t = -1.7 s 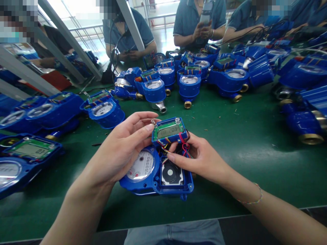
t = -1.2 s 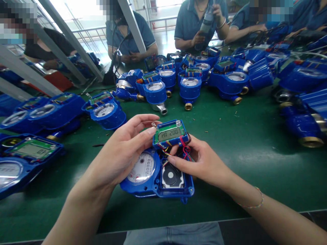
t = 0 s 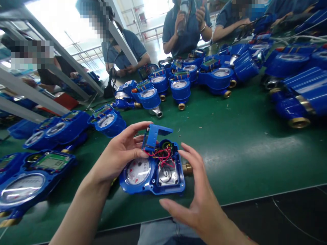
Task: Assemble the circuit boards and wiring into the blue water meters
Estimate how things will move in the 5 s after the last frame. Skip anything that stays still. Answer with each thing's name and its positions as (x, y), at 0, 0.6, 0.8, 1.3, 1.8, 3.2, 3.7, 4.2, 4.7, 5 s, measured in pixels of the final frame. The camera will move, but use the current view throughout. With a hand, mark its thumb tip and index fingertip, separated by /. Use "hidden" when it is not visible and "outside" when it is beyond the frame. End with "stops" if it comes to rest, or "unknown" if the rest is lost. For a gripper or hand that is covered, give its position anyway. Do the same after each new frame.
blue water meter body: (153, 174) (156, 172) (155, 171) (151, 163) (147, 158) (146, 161) stops
LCD circuit board module with wires: (154, 138) (155, 136) (156, 135) (140, 133) (144, 124) (140, 124) stops
left hand: (152, 151)/(151, 123) (153, 150)/(149, 126) (151, 145)/(150, 123) (144, 146)/(133, 125) (143, 130)/(139, 116) (141, 132)/(142, 127) (143, 131)/(140, 123) (141, 131)/(138, 125) stops
right hand: (164, 195)/(180, 152) (162, 171)/(170, 145) (158, 174)/(165, 144) (156, 151)/(158, 126) (150, 136)/(143, 125) (153, 132)/(148, 125) (150, 135)/(150, 136) (146, 133)/(147, 137) (144, 131)/(148, 137) (142, 131)/(147, 138)

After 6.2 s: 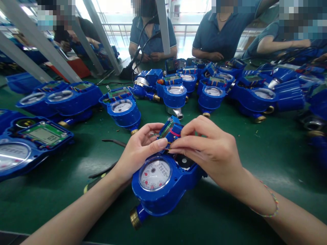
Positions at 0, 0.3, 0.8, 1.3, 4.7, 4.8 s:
LCD circuit board module with wires: (170, 130) (172, 132) (175, 138) (175, 141) (175, 136) (176, 136)
left hand: (169, 138)/(165, 127) (169, 141)/(166, 128) (173, 149)/(168, 128) (172, 152)/(168, 128) (163, 142)/(170, 126) (163, 142)/(171, 126)
right hand: (172, 146)/(173, 148) (168, 148)/(184, 133) (168, 157)/(168, 125) (170, 157)/(168, 129) unknown

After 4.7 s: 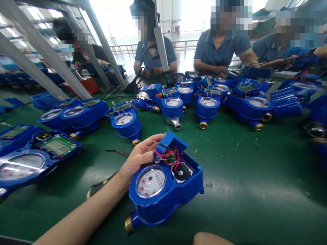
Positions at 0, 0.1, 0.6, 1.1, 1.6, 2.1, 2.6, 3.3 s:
blue water meter body: (165, 185) (165, 185) (165, 185) (165, 185) (165, 185) (165, 185) (165, 185) (166, 198)
LCD circuit board module with wires: (169, 146) (170, 146) (170, 146) (172, 146) (168, 147) (169, 149) (171, 148) (174, 164)
left hand: (157, 152)/(166, 136) (158, 152)/(166, 136) (159, 151)/(167, 136) (160, 152)/(167, 136) (160, 155)/(167, 136) (162, 156)/(169, 137) (162, 154)/(167, 136) (165, 174)/(177, 145)

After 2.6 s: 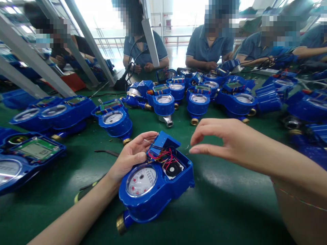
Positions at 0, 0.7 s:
blue water meter body: (155, 182) (156, 194)
LCD circuit board module with wires: (161, 146) (164, 161)
left hand: (151, 151)/(157, 133) (155, 171)/(167, 142)
right hand: (189, 150)/(195, 147) (187, 211)/(168, 149)

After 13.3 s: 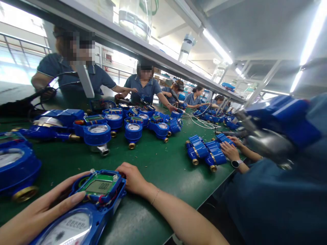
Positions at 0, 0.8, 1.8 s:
blue water meter body: (82, 216) (86, 219) (97, 201)
right hand: (116, 180)/(114, 178) (116, 179)/(115, 179) (143, 118)/(144, 115)

